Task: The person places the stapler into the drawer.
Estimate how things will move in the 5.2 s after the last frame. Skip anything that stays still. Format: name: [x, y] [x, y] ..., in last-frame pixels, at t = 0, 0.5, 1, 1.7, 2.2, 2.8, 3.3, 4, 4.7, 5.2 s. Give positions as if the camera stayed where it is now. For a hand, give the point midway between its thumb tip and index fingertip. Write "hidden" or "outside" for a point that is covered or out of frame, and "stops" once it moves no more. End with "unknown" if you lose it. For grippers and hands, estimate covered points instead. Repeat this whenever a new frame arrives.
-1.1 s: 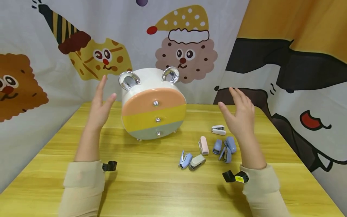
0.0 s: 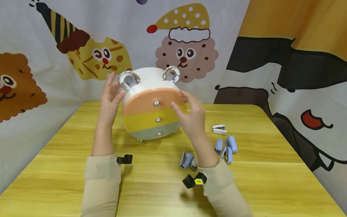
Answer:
orange drawer: [155, 102] [155, 102] [155, 102] [156, 105] [157, 111] [159, 117] stops
right hand: [177, 97] [162, 101] [156, 104] [157, 108] [160, 115] [162, 124] [164, 127] [194, 127] [205, 134] [204, 142]

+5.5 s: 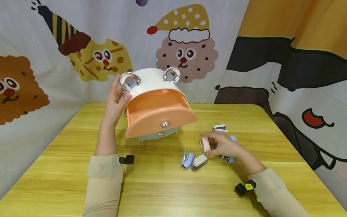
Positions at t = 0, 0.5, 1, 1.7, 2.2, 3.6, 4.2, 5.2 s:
pink mini stapler: [205, 145] [205, 145] [206, 142] [213, 125] [213, 109] [184, 92] [179, 105] [179, 105]
right hand: [204, 145] [204, 145] [204, 142] [211, 125] [212, 108] [182, 90] [186, 90] [204, 116]

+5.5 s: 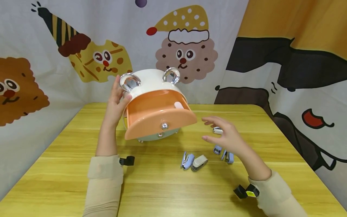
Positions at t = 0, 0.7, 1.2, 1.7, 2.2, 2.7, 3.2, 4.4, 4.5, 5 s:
gray mini stapler: [200, 163] [200, 163] [200, 163] [199, 163] [202, 162] [205, 152] [202, 134] [178, 96] [175, 95] [162, 102]
right hand: [203, 128] [205, 153] [204, 160] [201, 163] [204, 162] [209, 153] [207, 134] [183, 94] [179, 93] [165, 99]

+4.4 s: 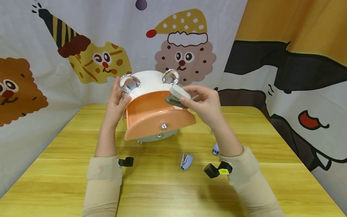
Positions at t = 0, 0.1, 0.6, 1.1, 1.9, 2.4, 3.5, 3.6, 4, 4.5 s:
gray mini stapler: [178, 96] [174, 96] [162, 102] hidden hidden hidden hidden hidden hidden hidden
right hand: [183, 95] [179, 94] [164, 100] [167, 98] [184, 119] [186, 140] [191, 160] [190, 161] [187, 162] [187, 163]

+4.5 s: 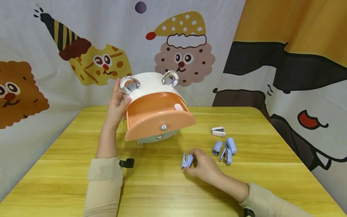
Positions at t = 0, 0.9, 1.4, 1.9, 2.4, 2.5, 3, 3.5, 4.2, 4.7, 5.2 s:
blue mini stapler: [188, 161] [191, 157] [193, 152] [195, 138] [178, 115] [173, 111] [153, 101] [142, 106] [138, 119] stops
right hand: [187, 163] [191, 158] [194, 154] [196, 140] [178, 117] [173, 112] [152, 101] [140, 105] [149, 101] [165, 110] [165, 125]

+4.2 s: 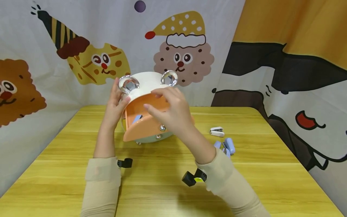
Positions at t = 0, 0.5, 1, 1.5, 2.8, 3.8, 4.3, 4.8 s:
orange drawer: [158, 122] [158, 122] [158, 122] [159, 121] [154, 106] stops
right hand: [149, 101] [164, 110] [164, 125] [162, 130] [155, 108] [158, 114] [157, 121] [156, 123]

